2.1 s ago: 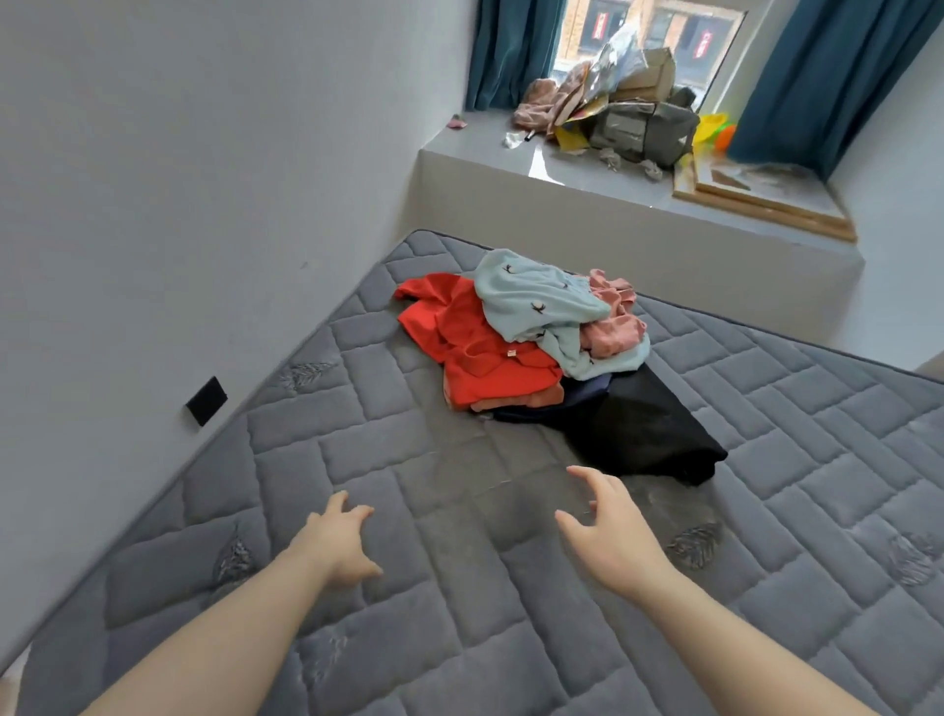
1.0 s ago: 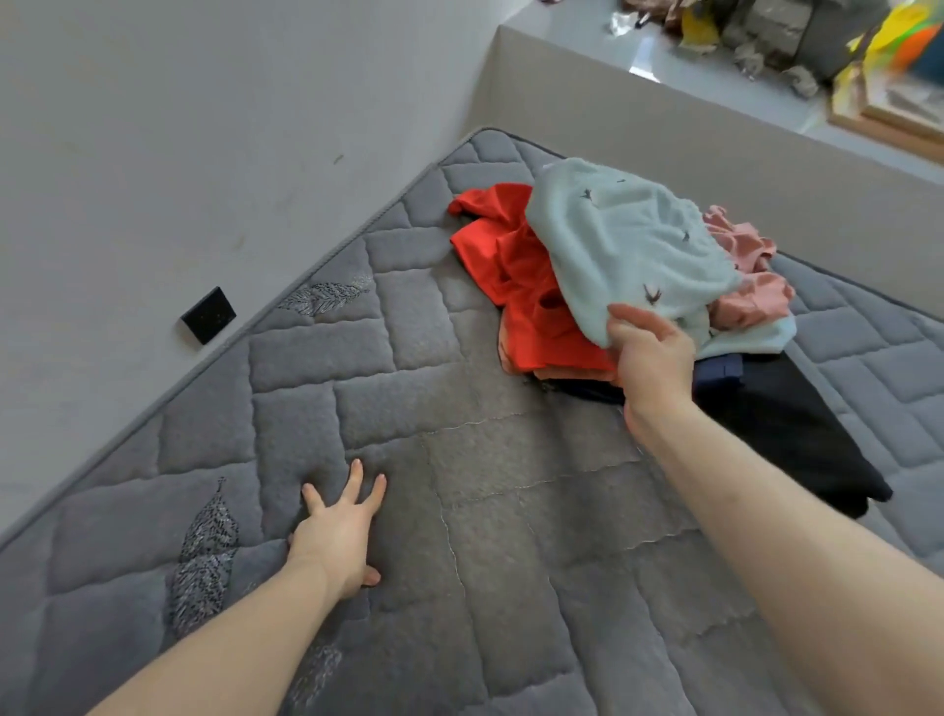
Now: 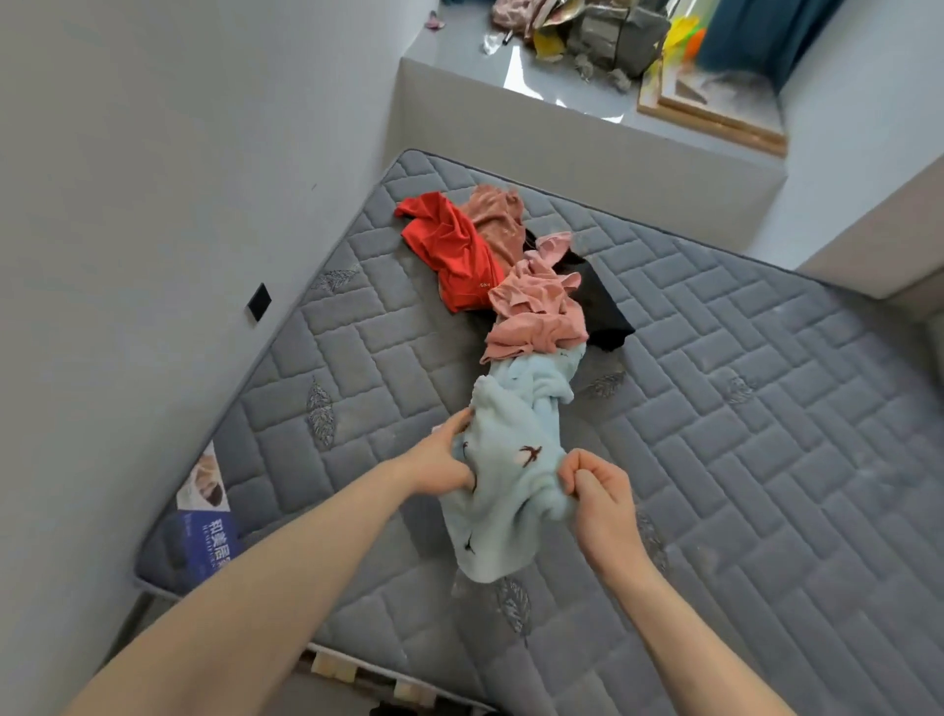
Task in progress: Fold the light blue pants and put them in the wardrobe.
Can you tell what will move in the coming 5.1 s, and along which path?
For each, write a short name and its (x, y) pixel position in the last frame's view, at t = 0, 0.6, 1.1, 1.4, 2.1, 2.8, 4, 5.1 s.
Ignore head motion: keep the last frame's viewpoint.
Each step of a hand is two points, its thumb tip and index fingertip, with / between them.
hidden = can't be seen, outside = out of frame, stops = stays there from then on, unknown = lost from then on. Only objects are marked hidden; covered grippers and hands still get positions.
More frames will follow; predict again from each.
light blue patterned pants: (509, 465) outside outside outside outside outside outside outside
left hand: (472, 493)/(467, 411) (484, 619)/(484, 612) outside outside (538, 546)/(587, 541) outside/(427, 605) (609, 617)/(624, 543) (766, 458)/(763, 457)
right hand: (571, 496)/(572, 504) (654, 683)/(647, 696) outside outside/(858, 708) outside outside outside/(835, 683) outside

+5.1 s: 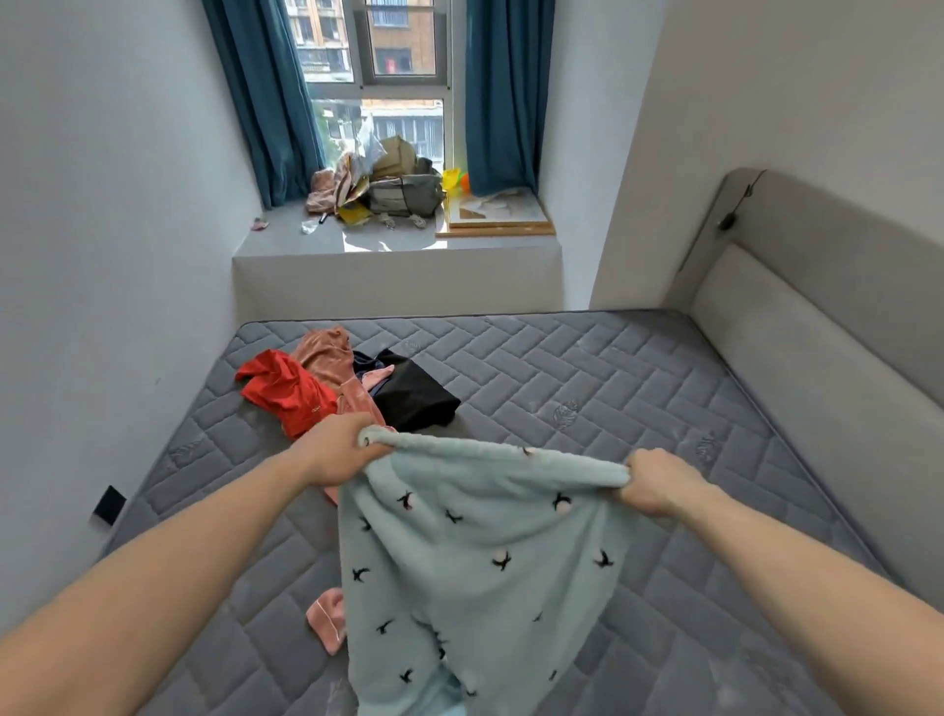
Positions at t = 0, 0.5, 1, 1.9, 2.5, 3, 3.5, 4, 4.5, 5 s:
light blue patterned pants: (475, 554) (508, 151) (566, 256) (509, 618) (507, 624) (502, 629) (503, 628) (507, 625) (530, 628) (563, 611)
left hand: (389, 455)/(379, 455) outside (469, 177)/(441, 189) outside/(446, 712) outside outside outside outside outside/(520, 689) outside
right hand: (604, 501)/(622, 505) outside (717, 195)/(742, 199) outside outside outside outside outside outside outside

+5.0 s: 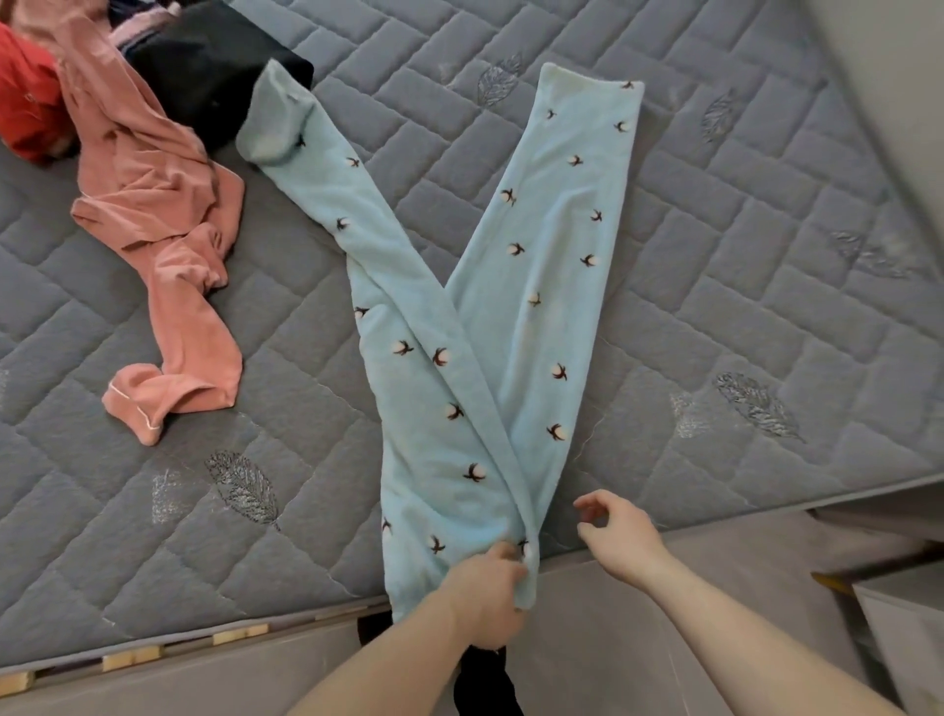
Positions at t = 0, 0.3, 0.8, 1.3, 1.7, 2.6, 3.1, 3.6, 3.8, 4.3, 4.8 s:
light blue patterned pants: (472, 362) (470, 354) (442, 333) (482, 324) (468, 287) (522, 276) (523, 259) (540, 248) (542, 257) (531, 259) (508, 325)
left hand: (518, 603)/(525, 563) (446, 488)/(462, 469) (384, 446)/(351, 381) (357, 426)/(354, 389) (387, 334)/(350, 274) (407, 280)/(366, 235) (453, 242)/(375, 191) (457, 233)/(368, 186) (458, 232)/(369, 185) (459, 227)/(371, 185) (421, 310)/(379, 262)
right hand: (581, 526)/(573, 506) (527, 459)/(534, 441) (440, 347)/(443, 345) (547, 347)/(545, 348) (419, 266)/(429, 232) (587, 245)/(606, 234) (486, 211)/(480, 197) (614, 78)/(608, 102) (601, 142)/(621, 155) (562, 288)/(570, 288) (533, 394)/(528, 406)

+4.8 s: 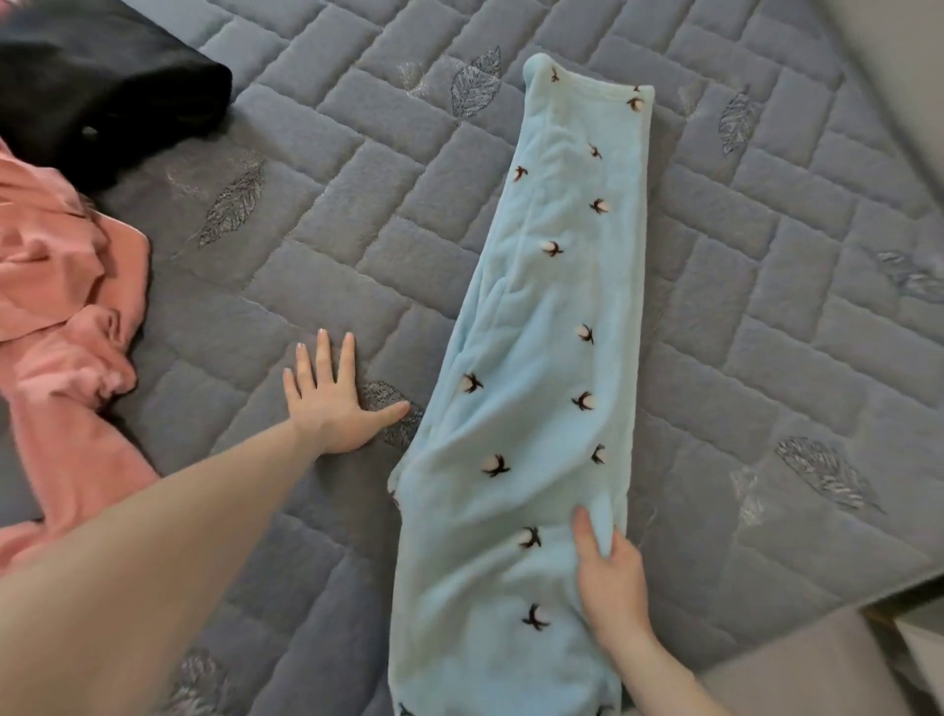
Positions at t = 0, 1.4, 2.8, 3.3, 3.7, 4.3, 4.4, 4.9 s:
light blue patterned pants: (531, 413) (551, 496) (560, 349) (557, 340) (558, 451) (585, 597) (595, 562) (602, 378)
left hand: (413, 399)/(349, 332) outside (480, 413)/(424, 388) (486, 472)/(451, 467) (481, 632)/(452, 617) outside/(392, 664) (435, 643)/(413, 576) (520, 178)/(504, 277)
right hand: (575, 508)/(569, 524) outside (626, 425)/(658, 412) (590, 491)/(604, 496) (615, 652)/(622, 638) outside/(738, 689) (749, 683)/(734, 616) (767, 242)/(707, 315)

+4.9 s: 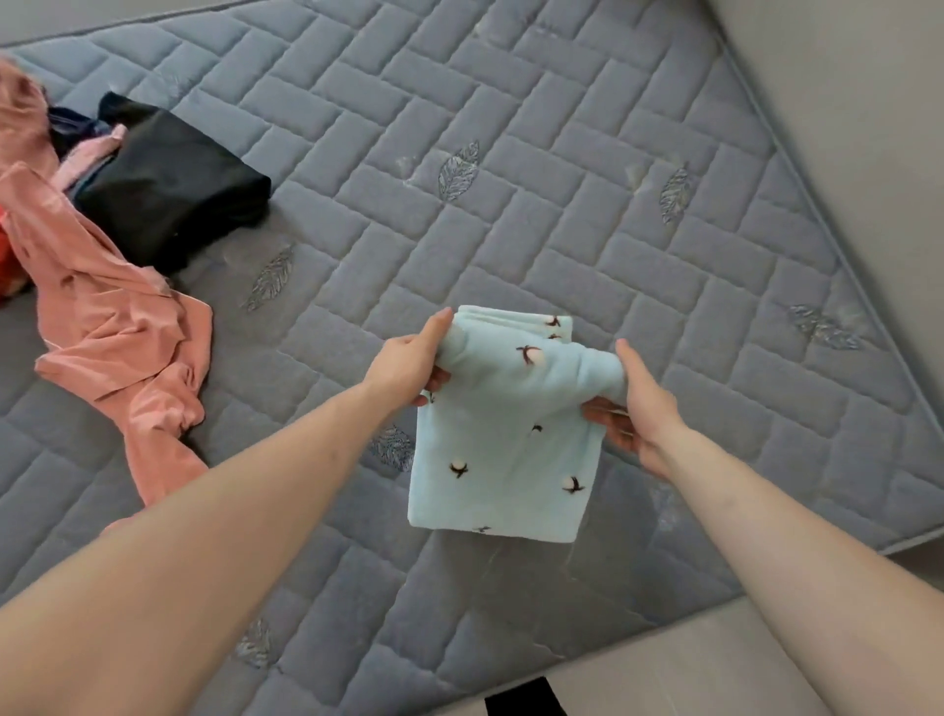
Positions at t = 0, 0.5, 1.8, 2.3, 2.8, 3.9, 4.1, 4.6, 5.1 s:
light blue patterned pants: (509, 428) (506, 406) (482, 403) (464, 423) (471, 413) (554, 444) (550, 443) (549, 443) (549, 624)
left hand: (449, 307)/(448, 359) (472, 359)/(436, 334) (441, 381)/(432, 384) (406, 409)/(405, 410) (441, 410)/(405, 376) (554, 442)/(541, 428) (546, 445)/(490, 474) (560, 490)/(486, 453) outside/(474, 607)
right hand: (614, 342)/(593, 381) (539, 382)/(569, 359) (515, 343)/(519, 312) (446, 427)/(453, 383) (469, 438)/(465, 401) (554, 384)/(576, 389) (555, 382)/(572, 392) (585, 416)/(566, 428) (652, 641)/(592, 586)

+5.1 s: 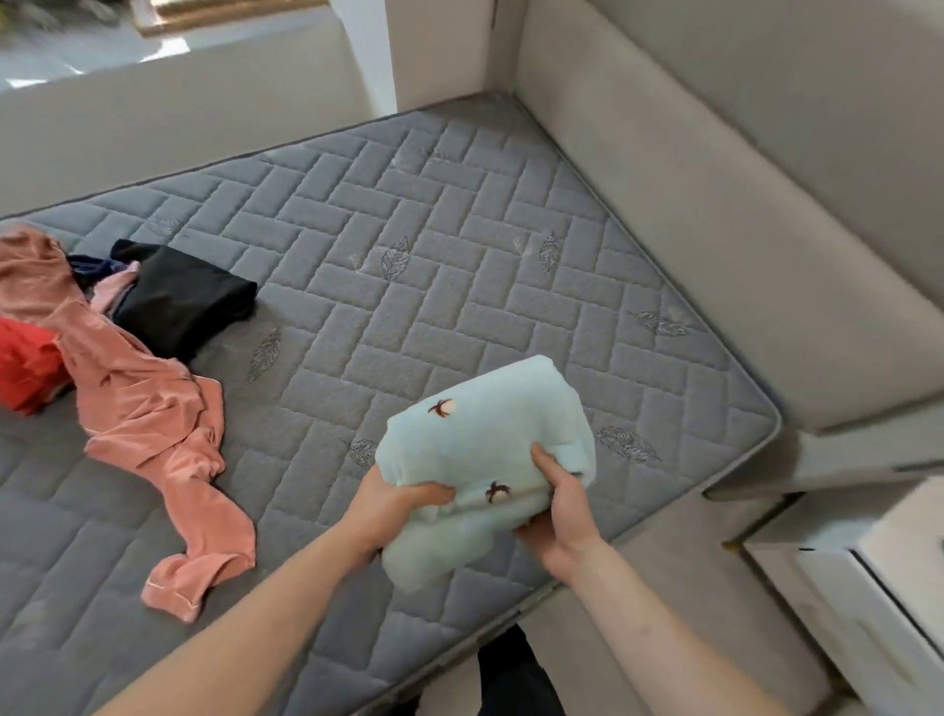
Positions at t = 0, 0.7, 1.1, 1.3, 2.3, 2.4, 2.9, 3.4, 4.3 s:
light blue patterned pants: (479, 458) outside outside hidden hidden hidden hidden hidden hidden
left hand: (451, 502)/(443, 458) outside/(826, 698) unknown
right hand: (524, 450)/(504, 451) outside unknown

